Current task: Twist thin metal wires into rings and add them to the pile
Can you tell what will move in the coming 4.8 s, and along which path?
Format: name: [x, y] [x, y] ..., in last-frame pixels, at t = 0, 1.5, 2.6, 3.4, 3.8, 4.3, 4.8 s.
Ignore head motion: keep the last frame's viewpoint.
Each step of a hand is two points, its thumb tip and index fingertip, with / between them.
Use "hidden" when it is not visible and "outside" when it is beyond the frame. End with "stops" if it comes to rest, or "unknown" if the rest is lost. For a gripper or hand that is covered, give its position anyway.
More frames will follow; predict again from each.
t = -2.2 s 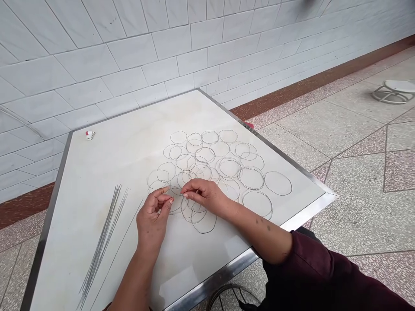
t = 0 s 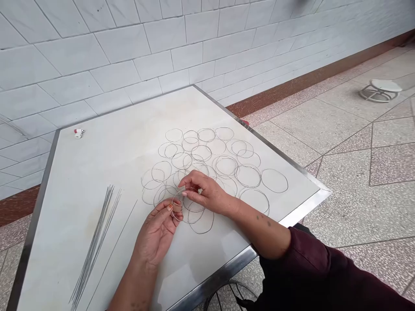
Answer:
thin metal wire ring: [185, 206] [190, 212] [219, 284] [241, 281] [236, 302] [241, 300] [230, 286]
left hand: [173, 206]/[174, 208] [166, 216]/[162, 219] [216, 308]/outside [232, 305]/outside outside outside outside
right hand: [182, 194]/[179, 189] [184, 224]/[183, 221] outside/[219, 306] outside/[238, 310] outside outside [229, 308]/outside

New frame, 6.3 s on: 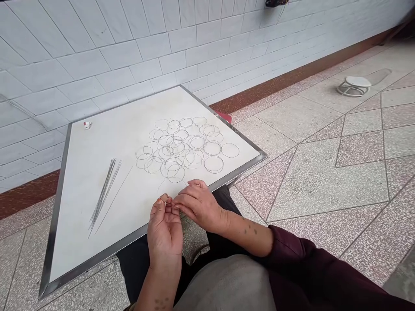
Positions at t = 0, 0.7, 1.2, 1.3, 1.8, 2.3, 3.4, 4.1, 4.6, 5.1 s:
thin metal wire ring: [171, 192] [173, 199] [171, 200] [170, 200] [168, 206] [170, 213] [178, 224] stops
left hand: [162, 199]/[160, 200] [157, 201]/[155, 202] [158, 200]/[154, 201] [157, 200]/[154, 201] [157, 204]/[153, 205] [159, 208]/[156, 209] [173, 215]/[176, 221] [172, 211]/[165, 202] [172, 210]/[166, 198] [173, 212]/[171, 200]
right hand: [177, 203]/[174, 202] [176, 211]/[174, 202] [177, 208]/[173, 211] [176, 209]/[172, 212] [181, 214]/[174, 218] [184, 218]/[178, 222] [170, 215]/[171, 213] [176, 208]/[174, 211] [175, 212]/[173, 214] [176, 214]/[174, 216]

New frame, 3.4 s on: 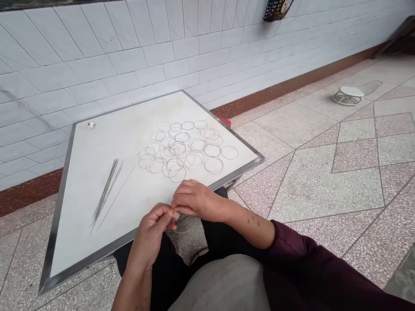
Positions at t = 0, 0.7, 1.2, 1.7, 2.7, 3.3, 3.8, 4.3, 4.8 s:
thin metal wire ring: [180, 219] [178, 218] [177, 219] [178, 217] [179, 217] [177, 217] [175, 215] [178, 216] [174, 202]
left hand: [176, 210]/[178, 216] [174, 207]/[168, 198] [175, 206]/[169, 195] [176, 207]/[173, 197] [177, 209]/[170, 194] [173, 208]/[168, 195] [171, 206]/[165, 196] [165, 207]/[163, 197] [166, 206]/[160, 192]
right hand: [173, 211]/[173, 209] [178, 204]/[176, 207] [177, 208]/[176, 210] [178, 210]/[176, 212] [184, 211]/[178, 206] [180, 209]/[176, 210] [173, 207]/[172, 209] [179, 197]/[177, 200] [185, 188]/[181, 189]

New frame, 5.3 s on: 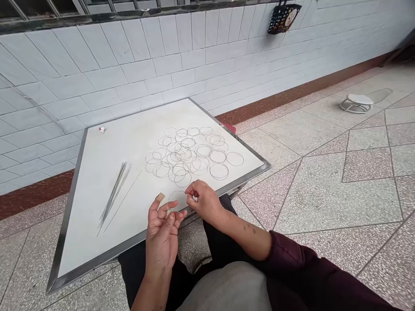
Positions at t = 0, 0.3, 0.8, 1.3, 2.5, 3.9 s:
thin metal wire ring: [180, 206] [179, 206] [181, 205] [180, 211] [189, 223] [199, 227]
left hand: [173, 210]/[162, 195] [175, 212]/[163, 196] [174, 214]/[169, 198] [174, 211]/[171, 203] [184, 216]/[181, 203] [186, 223]/[180, 203]
right hand: [191, 196]/[187, 195] [191, 196]/[187, 196] [189, 193]/[186, 188] [188, 197]/[185, 197] [184, 220]/[180, 215] [184, 220]/[182, 220]

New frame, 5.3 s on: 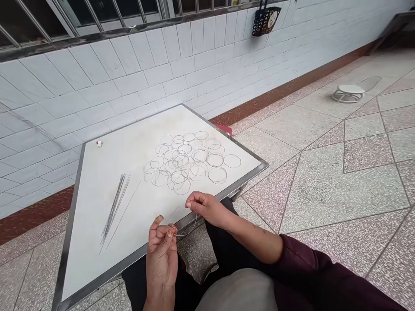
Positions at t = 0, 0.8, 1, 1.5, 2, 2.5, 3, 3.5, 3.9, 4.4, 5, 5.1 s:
thin metal wire ring: [183, 221] [182, 193] [181, 191] [183, 191] [181, 195] [180, 197] [180, 199] [180, 201] [180, 201] [182, 205] [187, 209] [188, 210]
left hand: [171, 227]/[161, 216] [175, 195]/[168, 192] [174, 192]/[168, 190] [177, 197]/[167, 191] [170, 198]/[165, 193] [169, 199]/[164, 194] [168, 197]/[162, 195] [170, 199]/[163, 196] [171, 199]/[164, 196] [175, 201]/[168, 197] [182, 205]/[175, 199] [183, 206]/[177, 200]
right hand: [185, 205]/[188, 208] [189, 191]/[189, 192] [188, 188]/[189, 189] [189, 189]/[190, 190] [187, 193]/[188, 194] [187, 197]/[187, 197] [188, 200]/[187, 199] [189, 200]/[189, 200] [189, 201]/[189, 201] [182, 202]/[177, 197] [182, 204]/[180, 206] [183, 205]/[180, 205]

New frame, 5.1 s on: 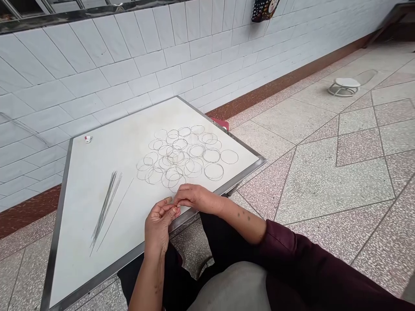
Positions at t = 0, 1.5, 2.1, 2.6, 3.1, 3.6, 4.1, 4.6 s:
thin metal wire ring: [182, 210] [194, 218] [194, 218] [194, 217] [195, 223] [196, 228] [194, 227] [191, 225]
left hand: [177, 206]/[171, 199] [187, 215]/[188, 219] [188, 217]/[189, 220] [183, 219]/[184, 222] [181, 224]/[180, 225] [182, 230]/[179, 229] [181, 230]/[180, 230] [177, 230]/[178, 232]
right hand: [177, 205]/[174, 205] [181, 211]/[182, 214] [182, 216]/[185, 217] [181, 214]/[179, 214] [181, 217]/[179, 220] [181, 226]/[179, 227] [180, 224]/[176, 218] [179, 217]/[175, 218]

